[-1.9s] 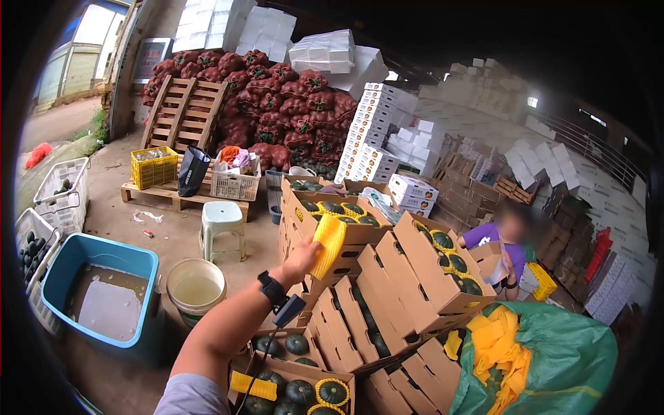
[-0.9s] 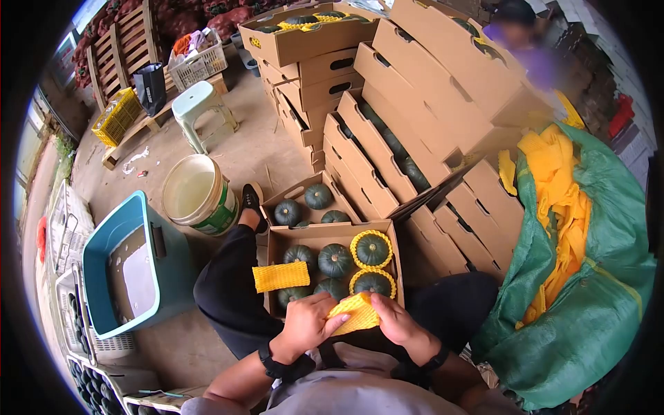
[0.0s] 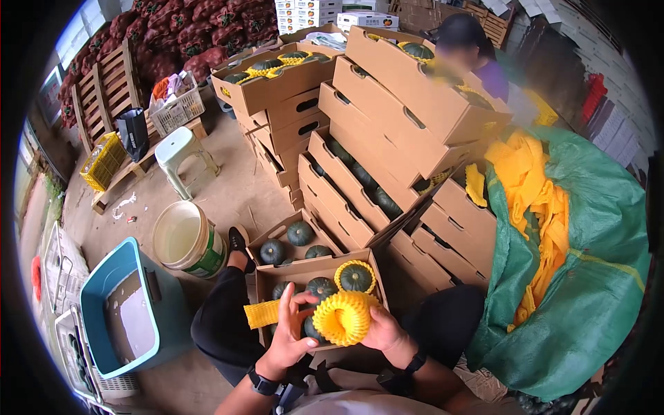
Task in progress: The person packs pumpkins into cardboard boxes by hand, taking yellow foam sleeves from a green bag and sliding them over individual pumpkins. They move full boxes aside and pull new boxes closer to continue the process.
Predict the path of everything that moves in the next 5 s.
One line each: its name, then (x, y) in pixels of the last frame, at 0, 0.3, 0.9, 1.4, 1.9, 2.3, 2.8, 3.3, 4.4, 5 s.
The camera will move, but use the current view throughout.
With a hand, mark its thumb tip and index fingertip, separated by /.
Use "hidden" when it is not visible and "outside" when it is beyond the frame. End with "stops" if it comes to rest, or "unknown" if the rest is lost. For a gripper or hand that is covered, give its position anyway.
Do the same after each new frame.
yellow foam sleeve: (343, 317) (328, 345) (323, 301) (330, 324) (308, 316) (307, 281) (317, 286) stops
yellow foam sleeve: (264, 313) (264, 313) (264, 313) (264, 313) (264, 313) (272, 312) (311, 344) (325, 276) (302, 332) (282, 313)
dark green pumpkin: (321, 289) (321, 289) (322, 304) (330, 317) (317, 318) (312, 282) stops
dark green pumpkin: (314, 328) (314, 328) (314, 328) (314, 328) (314, 328) (314, 328) (314, 328) (314, 328) (314, 328) (303, 320)
left hand: (312, 324)/(318, 302) (327, 336)/(326, 336) (314, 284)/(316, 276) (304, 294)/(316, 287) (300, 312)/(306, 301) (272, 314)/(275, 303) (309, 343)/(300, 341) (332, 316)/(304, 281) (248, 341)/(296, 313) (306, 335)/(292, 311)
right hand: (370, 306)/(344, 298) (341, 316)/(326, 323) (338, 297)/(337, 281) (346, 289)/(342, 286) (315, 338)/(314, 292) (313, 302)/(302, 276) (327, 331)/(317, 333) (336, 293)/(339, 283) (309, 337)/(301, 337) (314, 318)/(315, 294)

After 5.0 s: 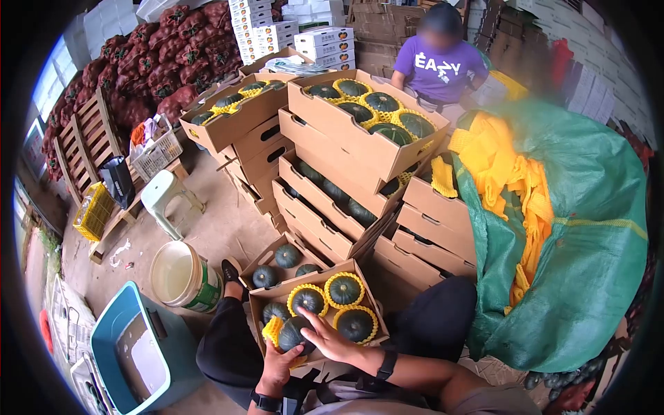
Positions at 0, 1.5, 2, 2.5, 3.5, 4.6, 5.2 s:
yellow foam sleeve: (274, 331) (310, 343) (311, 341) (317, 333) stops
yellow foam sleeve: hidden hidden hidden hidden (534, 225) (299, 348) (332, 341)
yellow foam sleeve: hidden hidden hidden hidden (530, 245) (329, 341) (287, 328)
dark green pumpkin: (296, 335) (316, 341) (312, 340) (320, 334) stops
left hand: (300, 349)/(284, 328) (291, 330)/(301, 327) (297, 349)/(293, 330) (307, 356)/(300, 339) (306, 358)/(299, 338) (297, 354)/(293, 344) (334, 360)/(312, 339)
right hand: (305, 332)/(303, 309) (309, 346)/(298, 317) (312, 351)/(297, 332) (371, 308)/(367, 292) (540, 222)/(547, 215) (327, 329)/(326, 316) (333, 338)/(329, 332)

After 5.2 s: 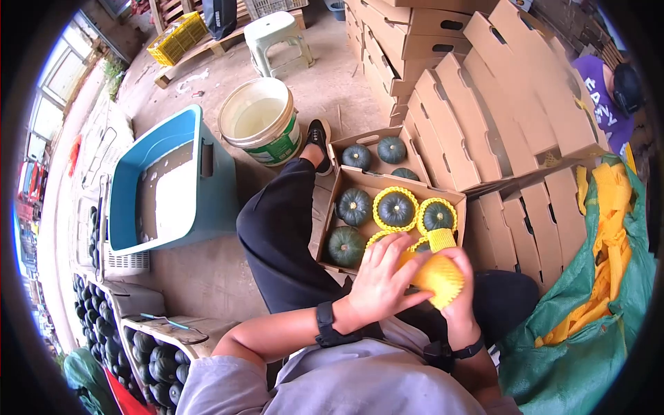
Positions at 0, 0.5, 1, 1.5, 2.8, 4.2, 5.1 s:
yellow foam sleeve: (436, 278) (436, 277) (369, 231) (352, 249) (349, 238) stops
yellow foam sleeve: (442, 242) (442, 242) (442, 242) (442, 242) (442, 242) (398, 307) (427, 242)
dark green pumpkin: (345, 246) (345, 246) (345, 246) (351, 249) (359, 238) (347, 243) (347, 243)
left hand: (425, 302)/(423, 266) (406, 269)/(417, 259) (345, 228)/(355, 219) (346, 229)/(341, 219) (325, 230)/(318, 221) (403, 303)/(392, 290) (416, 252)/(422, 244)
right hand: (436, 274)/(434, 265) (476, 268)/(446, 249) (393, 210)/(388, 206) (368, 249)/(363, 235) (348, 261)/(359, 215) (436, 303)/(424, 294) (442, 234)/(443, 226)

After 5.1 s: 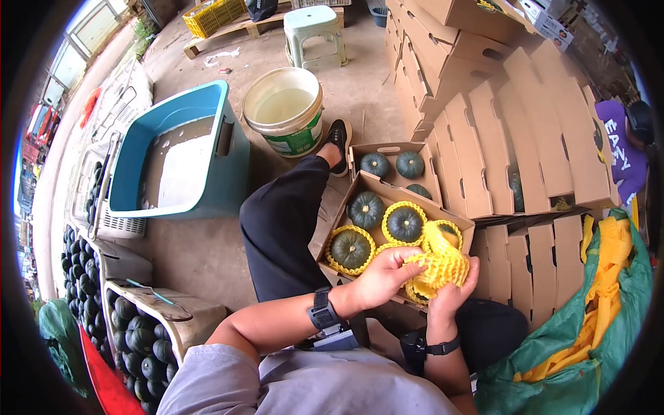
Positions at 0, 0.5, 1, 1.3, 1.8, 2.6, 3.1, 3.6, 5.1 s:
yellow foam sleeve: (439, 265) (396, 281) (362, 220) (383, 225) (396, 268) (371, 195) (368, 207) (368, 207) hidden
dark green pumpkin: (365, 210) (365, 210) (370, 211) (385, 222) (399, 257) (372, 199) (368, 207) (368, 207) hidden
cardboard box of pumpkins: (394, 243) (394, 243) (394, 243) (394, 243) (394, 243) (394, 243) (399, 244) (415, 213) outside
cardboard box of pumpkins: (395, 171) (395, 171) (395, 171) (395, 171) (395, 171) (395, 171) (395, 171) hidden (410, 206)
left hand: (426, 272)/(432, 265) (392, 274)/(389, 270) (365, 206)/(363, 190) (382, 209)/(388, 198) (391, 225)/(393, 218) (339, 213)/(331, 211) (339, 232)/(339, 230) (269, 239)/(296, 184) (389, 152)/(379, 152)
right hand: (451, 258)/(453, 251) (427, 258)/(412, 251) (367, 225)/(380, 211) (403, 226)/(403, 210) (426, 239)/(423, 234) (358, 212)/(379, 178) (459, 245)/(472, 239) (510, 269)/(494, 231) (429, 264)/(426, 267)

